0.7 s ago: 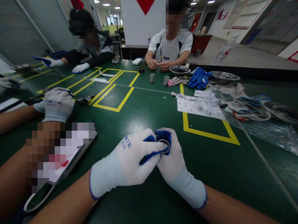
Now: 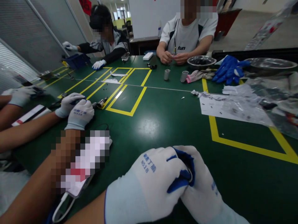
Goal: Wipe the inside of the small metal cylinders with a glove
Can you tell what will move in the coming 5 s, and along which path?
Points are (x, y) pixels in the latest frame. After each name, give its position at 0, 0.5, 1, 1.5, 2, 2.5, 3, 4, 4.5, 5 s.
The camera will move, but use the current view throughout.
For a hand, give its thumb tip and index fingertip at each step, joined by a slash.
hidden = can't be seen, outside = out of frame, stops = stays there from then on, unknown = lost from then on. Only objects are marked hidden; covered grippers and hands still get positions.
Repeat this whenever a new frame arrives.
small metal cylinder: (189, 175) (188, 170) (184, 153) (178, 149) (186, 160) (184, 163) (184, 165) (183, 158) (181, 154) (185, 155)
left hand: (187, 188)/(187, 184) (181, 170)/(182, 167) (175, 154)/(171, 141) (177, 157)/(172, 150) (181, 167)/(178, 165) (185, 172)/(180, 173) (187, 173)/(181, 173) (184, 165)/(177, 162) (181, 162)/(176, 163) (182, 160)/(179, 156)
right hand: (166, 168)/(170, 154) (169, 162)/(173, 158) (170, 150)/(174, 145) (168, 152)/(167, 143) (168, 160)/(175, 162) (166, 162)/(172, 165) (164, 162)/(172, 165) (169, 158)/(173, 161) (170, 154)/(171, 155) (172, 154)/(175, 155)

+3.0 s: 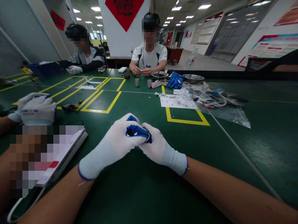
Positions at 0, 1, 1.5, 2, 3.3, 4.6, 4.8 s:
left hand: (147, 137)/(144, 140) (147, 136)/(143, 136) (145, 135)/(142, 138) (145, 132)/(143, 131) (149, 137)/(149, 138) (148, 136)/(146, 141) (146, 135)/(144, 139)
right hand: (134, 139)/(139, 139) (139, 138)/(141, 138) (140, 137)/(140, 135) (141, 134)/(142, 133) (137, 138)/(142, 139) (138, 140)/(141, 137) (139, 138)/(140, 135)

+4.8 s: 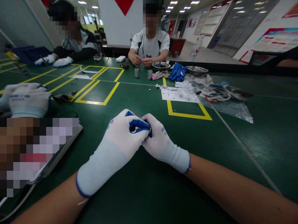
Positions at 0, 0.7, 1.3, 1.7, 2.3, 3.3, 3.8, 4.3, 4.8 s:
left hand: (146, 129)/(144, 133) (135, 117)/(136, 112) (127, 127)/(128, 127) (129, 136)/(128, 134) (138, 123)/(141, 118) (148, 125)/(145, 129) (145, 128)/(143, 132) (147, 128)/(144, 130) (147, 129)/(145, 131)
right hand: (138, 132)/(140, 129) (140, 127)/(143, 125) (141, 125)/(144, 123) (140, 126)/(143, 125) (139, 126)/(141, 124) (140, 130)/(141, 126) (141, 130)/(140, 127) (144, 129)/(142, 124) (146, 129)/(142, 124)

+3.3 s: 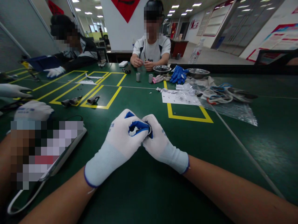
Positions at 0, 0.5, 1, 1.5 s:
right hand: (140, 133)/(140, 129) (141, 132)/(140, 130) (144, 132)/(142, 127) (146, 131)/(142, 127)

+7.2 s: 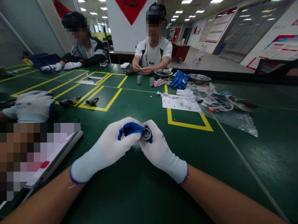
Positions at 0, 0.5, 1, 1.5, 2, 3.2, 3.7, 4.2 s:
small metal cylinder: (146, 134) (147, 133) (149, 139) (147, 140) stops
left hand: (142, 136)/(144, 135) (140, 136)/(143, 131) (147, 140)/(143, 141) (145, 140)/(141, 141) (145, 139)/(139, 137) (147, 140)/(141, 138) (147, 139)/(140, 138) (147, 138)/(143, 137)
right hand: (137, 135)/(139, 134) (137, 135)/(140, 134) (137, 138)/(140, 138) (136, 141)/(139, 140) (137, 141)/(140, 140) (135, 142)/(137, 142) (135, 143)/(138, 143) (135, 142)/(135, 141)

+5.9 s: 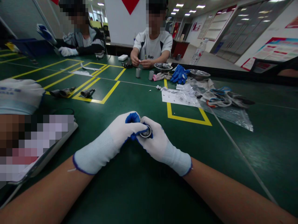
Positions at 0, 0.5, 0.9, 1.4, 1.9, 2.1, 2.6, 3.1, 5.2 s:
small metal cylinder: (146, 131) (151, 125) (150, 125) (148, 127) (147, 133) (146, 136) (146, 136) (146, 135) (118, 111)
left hand: (149, 128)/(141, 127) (129, 135)/(128, 131) (128, 138)/(129, 139) (138, 128)/(142, 122) (142, 133)/(144, 130) (144, 136)/(146, 136) (144, 135)/(144, 140) (141, 134)/(139, 131) (120, 117)/(116, 110)
right hand: (136, 134)/(140, 134) (143, 130)/(144, 127) (141, 131)/(142, 127) (140, 133)/(140, 130) (135, 134)/(139, 135) (134, 136)/(138, 136) (132, 137)/(136, 137) (133, 138)/(135, 136) (188, 152)/(139, 159)

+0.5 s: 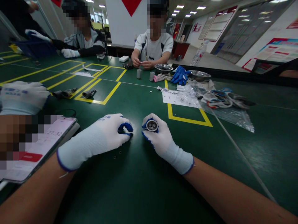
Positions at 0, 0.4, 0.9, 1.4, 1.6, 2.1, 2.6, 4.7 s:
small metal cylinder: (152, 126) (151, 126) (149, 128) (148, 133) (147, 136) (147, 137) (147, 136) (119, 112)
left hand: (130, 135)/(129, 132) (129, 139)/(130, 140) (139, 129)/(142, 123) (143, 134)/(145, 131) (145, 136)/(147, 137) (145, 136)/(145, 141) (142, 135)/(140, 132) (121, 117)/(117, 111)
right hand: (144, 131)/(145, 128) (142, 132)/(143, 128) (141, 133)/(141, 131) (136, 135)/(140, 136) (135, 137)/(138, 137) (133, 137)/(137, 138) (134, 139)/(136, 137) (189, 153)/(140, 159)

